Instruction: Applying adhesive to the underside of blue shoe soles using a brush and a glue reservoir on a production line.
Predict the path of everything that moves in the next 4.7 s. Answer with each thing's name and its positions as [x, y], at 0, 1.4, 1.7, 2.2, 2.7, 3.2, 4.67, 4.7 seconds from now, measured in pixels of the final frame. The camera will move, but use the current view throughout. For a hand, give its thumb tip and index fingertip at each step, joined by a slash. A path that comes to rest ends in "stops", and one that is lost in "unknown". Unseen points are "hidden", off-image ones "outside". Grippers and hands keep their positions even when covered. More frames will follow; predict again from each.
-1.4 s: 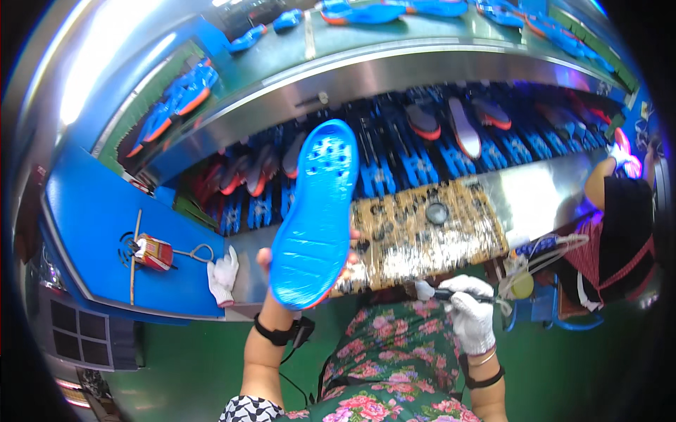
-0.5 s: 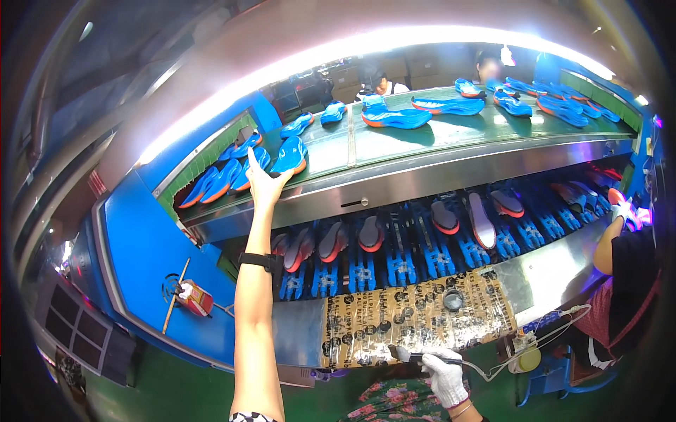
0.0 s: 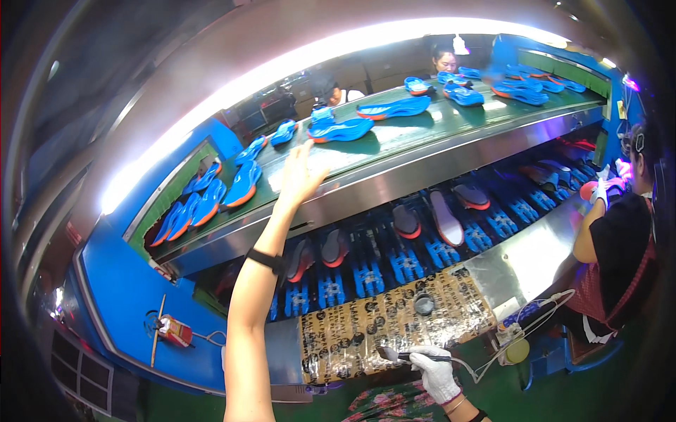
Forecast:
blue shoe sole with orange edge: [340, 130] [290, 188] [339, 261] [393, 371] [382, 368] [379, 371] [392, 369] [391, 369]
black glue brush with feed tube: [410, 357] [425, 343] [443, 333] [396, 351] [391, 351] [390, 357] [408, 360] [406, 361]
left hand: [323, 167]/[301, 137] [299, 232]/[271, 214] [336, 256]/[341, 247] [366, 354]/[400, 352] [342, 354]/[384, 341] [342, 358]/[382, 346] [351, 352]/[389, 334] [351, 353]/[389, 334]
right hand: [414, 356]/[412, 351] [426, 343]/[424, 335] [449, 334]/[447, 327] [394, 358]/[396, 347] [392, 359]/[391, 350] [390, 367]/[389, 360] [403, 375]/[405, 365] [403, 375]/[405, 365]

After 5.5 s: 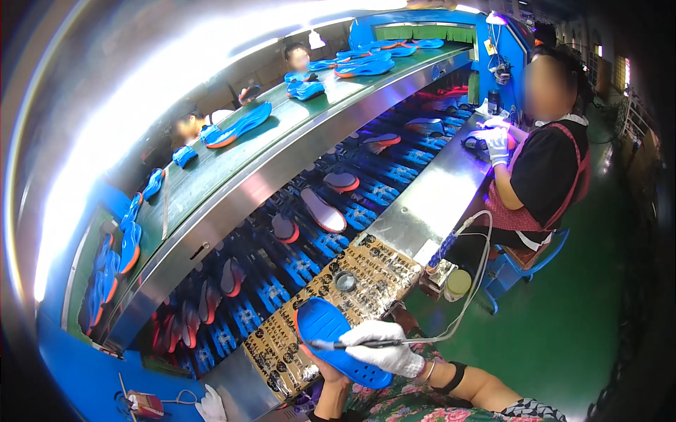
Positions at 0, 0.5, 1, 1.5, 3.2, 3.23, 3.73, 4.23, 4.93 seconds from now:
blue shoe sole with orange edge: [338, 344] [339, 343] [340, 342] [342, 341] [334, 338] [334, 338] [326, 331] [319, 331] [304, 326]
black glue brush with feed tube: [354, 344] [348, 346] [350, 341] [348, 343] [352, 349] [352, 347] [351, 339] [351, 357] [348, 356]
left hand: [298, 347]/[325, 322] [299, 346]/[325, 320] [300, 345]/[321, 319] [302, 344]/[326, 319] [295, 339]/[330, 319] [293, 339]/[328, 318] [284, 333]/[325, 307] [282, 337]/[335, 319] [270, 331]/[318, 315]
right hand: [352, 352]/[348, 343] [347, 359]/[344, 350] [350, 353]/[347, 342] [347, 354]/[343, 346] [350, 357]/[348, 347] [352, 354]/[350, 343] [354, 350]/[350, 340] [353, 363]/[350, 357] [350, 366]/[345, 358]

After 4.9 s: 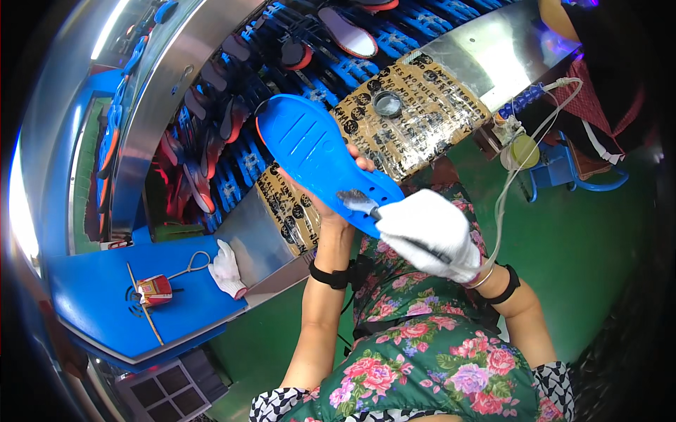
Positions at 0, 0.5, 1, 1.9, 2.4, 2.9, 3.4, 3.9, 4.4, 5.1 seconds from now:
blue shoe sole with orange edge: [325, 165] [322, 162] [350, 162] [336, 154] [349, 217] [362, 186] [370, 187] [350, 177] [323, 157] [319, 158]
black glue brush with feed tube: [389, 219] [384, 245] [385, 231] [402, 184] [393, 190] [372, 182] [363, 207] [377, 180] [367, 224] [383, 226]
left hand: [277, 175]/[346, 149] [269, 168]/[334, 132] [287, 136]/[368, 127] [309, 143]/[343, 132] [313, 227]/[356, 206] [329, 202]/[382, 175] [351, 211]/[388, 187] [328, 194]/[375, 161] [303, 186]/[366, 140] [294, 180]/[354, 137]
right hand: [388, 235]/[384, 223] [388, 256]/[383, 244] [389, 246]/[383, 235] [412, 184]/[403, 173] [399, 186]/[392, 176] [376, 196]/[372, 176] [373, 221]/[359, 210] [383, 200]/[378, 182] [374, 237]/[364, 223] [387, 240]/[381, 224]

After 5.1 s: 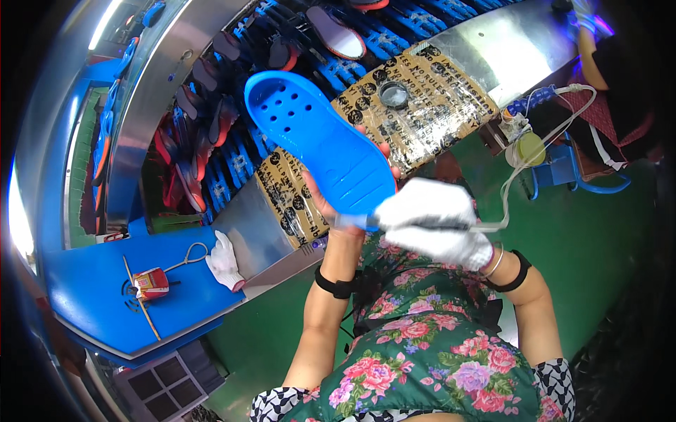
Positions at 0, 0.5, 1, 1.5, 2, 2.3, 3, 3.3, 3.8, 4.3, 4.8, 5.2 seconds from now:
blue shoe sole with orange edge: [322, 150] [333, 137] [358, 140] [402, 151] [409, 173] [383, 146] [367, 141] [388, 166] [332, 153] [83, 148] [105, 122] [108, 120]
black glue brush with feed tube: [389, 223] [384, 241] [389, 237] [400, 243] [393, 257] [381, 264] [399, 218] [430, 113] [383, 245] [381, 193] [381, 186] [387, 182]
left hand: [295, 172]/[358, 129] [298, 170]/[360, 128] [300, 162]/[377, 134] [322, 161]/[397, 153] [342, 169]/[402, 165] [307, 159]/[387, 142] [314, 161]/[380, 137] [344, 179]/[403, 163] [294, 183]/[346, 146] [74, 195]/[89, 129] [110, 142]/[110, 138] [119, 128]/[86, 157]
right hand: [392, 237]/[386, 220] [390, 257]/[381, 248] [399, 249]/[393, 232] [407, 258]/[402, 249] [404, 274]/[388, 271] [391, 275]/[386, 265] [406, 230]/[403, 213] [431, 129]/[424, 113] [385, 253]/[376, 237] [389, 193]/[380, 180] [389, 183]/[381, 174] [394, 178]/[386, 169]

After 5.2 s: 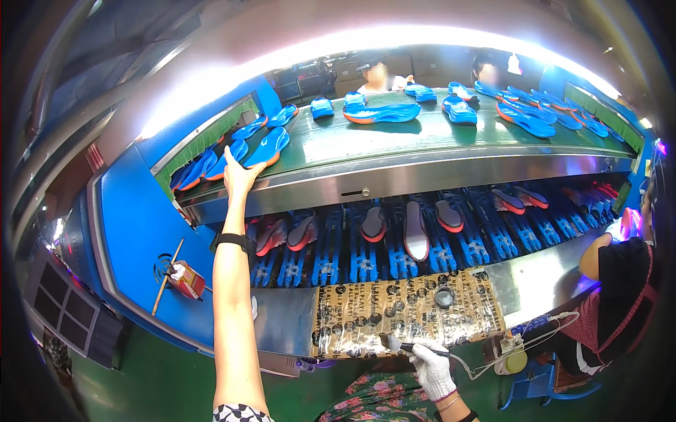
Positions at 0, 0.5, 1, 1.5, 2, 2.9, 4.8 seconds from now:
blue shoe sole with orange edge: [381, 113] [381, 113] [378, 112] [369, 110] [338, 155] [397, 354] [387, 339]
black glue brush with feed tube: [412, 348] [426, 340] [442, 335] [452, 334] [444, 324] [419, 328] [406, 340]
left hand: [266, 165]/[224, 146] [356, 146]/[339, 116] [407, 128]/[397, 95] [389, 129]/[387, 111] [295, 174]/[304, 161] [392, 367]/[406, 348] [359, 331]/[396, 328]
right hand: [418, 347]/[416, 340] [431, 341]/[429, 334] [443, 338]/[443, 331] [454, 336]/[452, 329] [448, 323]/[445, 316] [423, 333]/[422, 321] [400, 358]/[399, 347]

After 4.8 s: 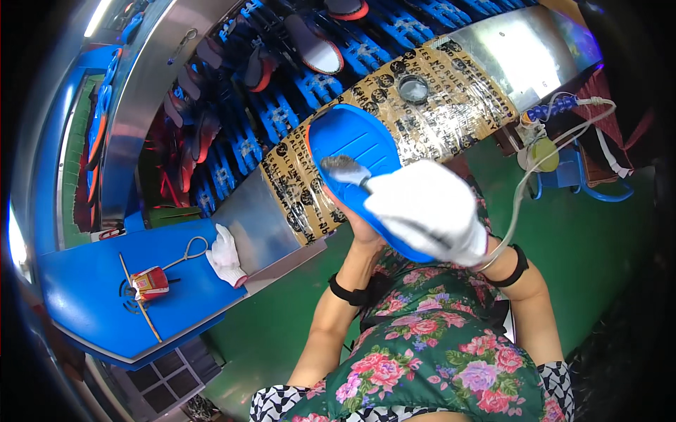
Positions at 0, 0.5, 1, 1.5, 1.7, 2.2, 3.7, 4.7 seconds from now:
blue shoe sole with orange edge: [368, 179] [358, 180] [339, 168] [319, 171] [320, 170] [327, 160] [324, 154] [382, 183]
black glue brush with feed tube: [380, 190] [393, 200] [387, 232] [396, 214] [394, 238] [398, 227] [408, 188] [379, 177]
left hand: [324, 196]/[371, 160] [306, 192]/[368, 160] [290, 188]/[374, 162] [278, 190]/[349, 162] [274, 185]/[342, 161] [269, 170]/[344, 139] [299, 161]/[324, 141] [358, 209]/[398, 183]
right hand: [387, 221]/[374, 209] [401, 215]/[397, 199] [390, 242]/[385, 235] [396, 234]/[396, 222] [399, 252]/[397, 240] [401, 241]/[398, 232] [417, 189]/[409, 175] [389, 208]/[367, 188]

